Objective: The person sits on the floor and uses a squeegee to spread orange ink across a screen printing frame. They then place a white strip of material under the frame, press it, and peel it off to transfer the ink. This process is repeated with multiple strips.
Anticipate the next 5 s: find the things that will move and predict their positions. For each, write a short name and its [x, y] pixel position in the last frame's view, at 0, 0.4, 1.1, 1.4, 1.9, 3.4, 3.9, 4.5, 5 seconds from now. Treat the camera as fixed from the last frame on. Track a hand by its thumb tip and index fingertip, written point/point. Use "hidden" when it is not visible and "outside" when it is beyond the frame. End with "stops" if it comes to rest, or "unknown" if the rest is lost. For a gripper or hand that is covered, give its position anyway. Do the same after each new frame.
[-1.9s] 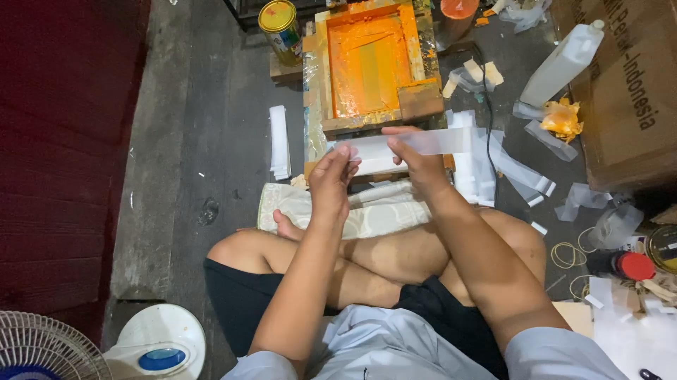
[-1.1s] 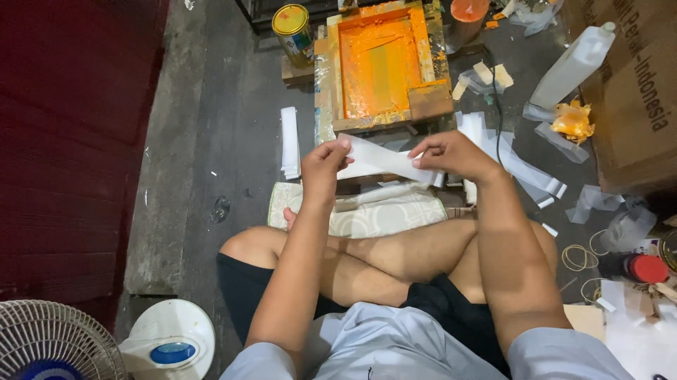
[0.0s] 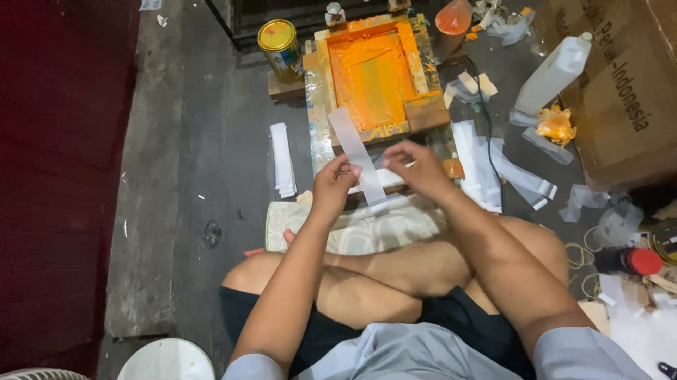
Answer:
translucent white strip: [357, 157] [349, 155] [369, 166] [377, 130] [371, 113] [378, 103] stops
wooden screen printing frame with orange ink: [373, 78] [370, 78] [368, 49] [368, 36] [367, 33] [367, 38] [368, 41] [371, 53] [372, 66]
wooden squeegee: [426, 112] [419, 112] [427, 53] [428, 31] [429, 29] [428, 32] [427, 36] [426, 62] [425, 85]
left hand: [359, 170]/[351, 153] [348, 168]/[342, 151] [359, 178]/[362, 163] [368, 139]/[367, 125] [394, 156]/[380, 160] [400, 164]/[388, 137] [401, 155]/[391, 133] [366, 116]/[336, 102] [353, 124]/[321, 109]
right hand: [387, 166]/[385, 154] [414, 141]/[409, 104] [420, 81]/[431, 58] [420, 57]/[428, 27] [422, 55]/[429, 26] [424, 60]/[429, 32] [423, 61]/[427, 37] [423, 89]/[423, 53] [422, 112]/[415, 69]

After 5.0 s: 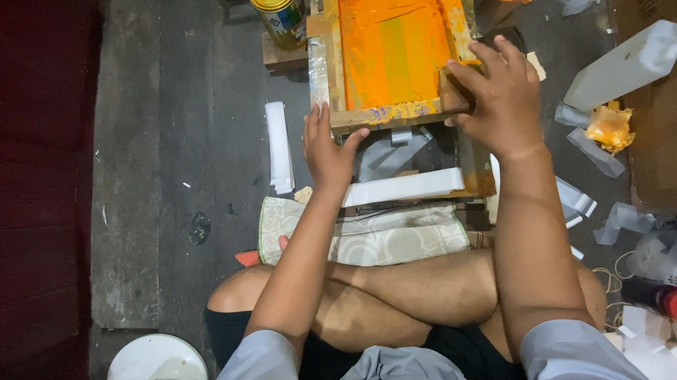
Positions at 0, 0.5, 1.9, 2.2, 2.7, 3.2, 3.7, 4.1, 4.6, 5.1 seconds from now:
wooden screen printing frame with orange ink: [394, 53] [393, 61] [386, 71] [376, 67] [378, 62] [380, 59] [379, 60] [380, 60] [379, 60] [384, 57]
wooden squeegee: [462, 87] [448, 108] [447, 116] [445, 108] [386, 58] [390, 109] [393, 61] [387, 60] [398, 126] [389, 54]
left hand: [364, 129]/[324, 104] [368, 145]/[336, 121] [354, 184]/[332, 147] [360, 174]/[339, 133] [350, 150]/[332, 119] [347, 149]/[332, 121] stops
right hand: [453, 120]/[453, 64] [448, 137]/[436, 85] [437, 140]/[433, 97] [435, 115]/[430, 99] [386, 73]/[367, 48] [392, 119]/[386, 112] [390, 72]/[388, 67] [385, 79]/[383, 65] [394, 129]/[397, 132] [384, 63]/[383, 60]

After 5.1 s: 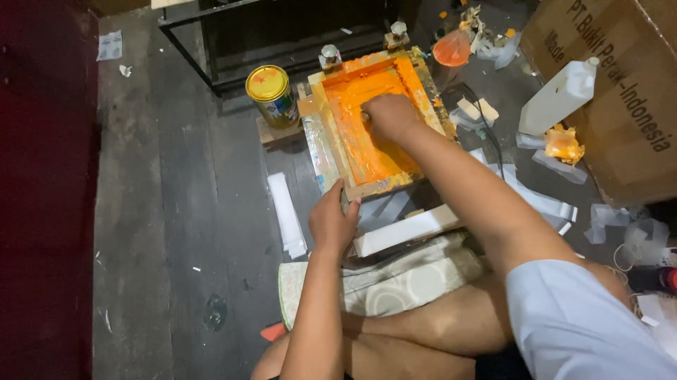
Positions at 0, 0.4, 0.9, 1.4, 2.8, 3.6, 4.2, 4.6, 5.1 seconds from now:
wooden squeegee: [376, 119] [379, 135] [400, 170] [372, 117] [369, 121] [393, 166] [368, 123] [390, 168] [377, 122]
right hand: [373, 126]/[371, 124] [381, 153]/[366, 122] [394, 168]/[398, 170] [368, 121]/[366, 115] [370, 136]/[367, 123] [391, 167]/[393, 166] [370, 135]/[366, 125] [389, 177]/[391, 172] [372, 127]/[374, 125]

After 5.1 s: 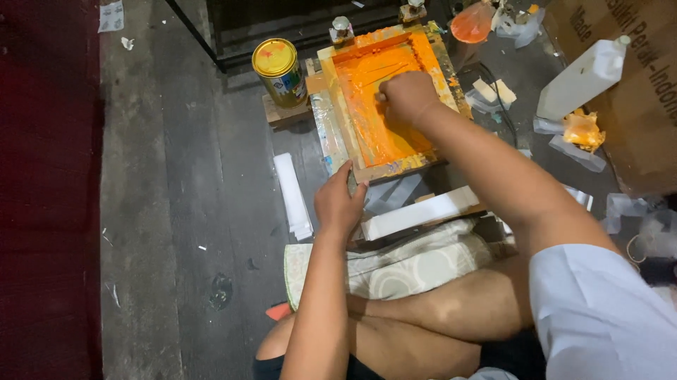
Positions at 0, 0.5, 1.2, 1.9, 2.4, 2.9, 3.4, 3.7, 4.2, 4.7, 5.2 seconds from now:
translucent white strip: hidden hidden hidden hidden hidden hidden hidden hidden hidden [433, 162] [421, 146]
wooden screen printing frame with orange ink: [387, 102] [388, 102] [388, 101] [389, 103] [389, 100] [392, 103] [403, 106] [410, 104] [413, 104] [424, 90] [428, 79]
wooden squeegee: [389, 100] [394, 125] [390, 85] [415, 160] [386, 98] [411, 159] [489, 152] [492, 146] [498, 143] [546, 111] [565, 81]
left hand: [365, 182]/[349, 162] [364, 181]/[349, 162] [364, 182]/[349, 161] [367, 184]/[349, 163] [366, 182]/[350, 163] [367, 185]/[351, 163] [375, 200]/[352, 175] [385, 210]/[354, 181] [377, 202]/[344, 175] [378, 187]/[357, 173] [409, 177]/[407, 155]
right hand: [384, 106]/[386, 104] [396, 141]/[394, 131] [392, 91]/[395, 92] [410, 161]/[410, 160] [376, 93]/[382, 102] [406, 169]/[403, 162] [476, 163]/[457, 131] [461, 161]/[441, 137] [455, 161]/[446, 131] [459, 141]/[477, 104] [454, 120]/[504, 71]

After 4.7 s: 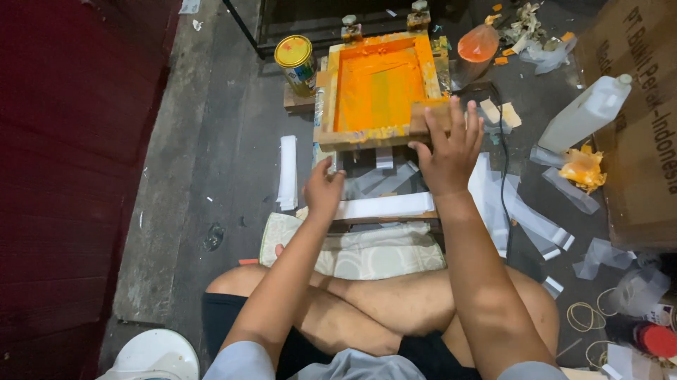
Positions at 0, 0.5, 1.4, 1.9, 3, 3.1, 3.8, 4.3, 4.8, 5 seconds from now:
translucent white strip: [384, 157] [385, 144] [335, 182] [329, 161] [362, 174] [363, 172] [365, 171] [356, 167] [366, 168] [364, 169]
wooden squeegee: [431, 118] [442, 94] [430, 143] [401, 139] stops
left hand: [343, 173]/[330, 158] [379, 172]/[383, 152] [306, 197]/[309, 189] [301, 183]/[301, 179] [346, 201]/[345, 203] [345, 201]/[345, 203] [342, 199]/[342, 196] [326, 195]/[332, 179] [325, 193]/[332, 181] [330, 194]/[327, 185]
right hand: [414, 144]/[426, 112] [411, 124]/[448, 86] [414, 158]/[422, 112] [368, 184]/[383, 134] [394, 141]/[393, 140] [397, 138]/[396, 136] [405, 146]/[404, 141] [408, 139]/[406, 138] [412, 148]/[414, 134] [407, 150]/[407, 136]

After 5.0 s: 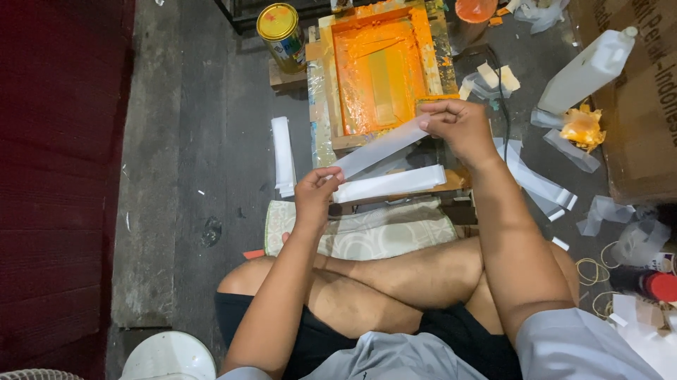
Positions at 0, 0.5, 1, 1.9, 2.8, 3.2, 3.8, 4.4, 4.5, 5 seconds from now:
translucent white strip: [382, 147] [380, 143] [390, 141] [394, 141] [387, 150] [388, 153] [362, 180] [356, 179] [361, 172] [355, 165]
left hand: [341, 176]/[336, 168] [341, 178]/[336, 166] [349, 179]/[344, 171] [354, 181]/[350, 177] [354, 181]/[349, 177] [354, 182]/[350, 178] [362, 187]/[366, 179] [352, 185]/[352, 193] [344, 185]/[346, 192] [304, 195]/[308, 191]
right hand: [422, 122]/[421, 108] [421, 112]/[420, 96] [356, 167]/[353, 155] [371, 146]/[367, 144] [421, 106]/[412, 105] [424, 112]/[414, 108] [376, 155]/[365, 148] [369, 156]/[361, 151] [384, 145]/[377, 140] [411, 134]/[404, 125]

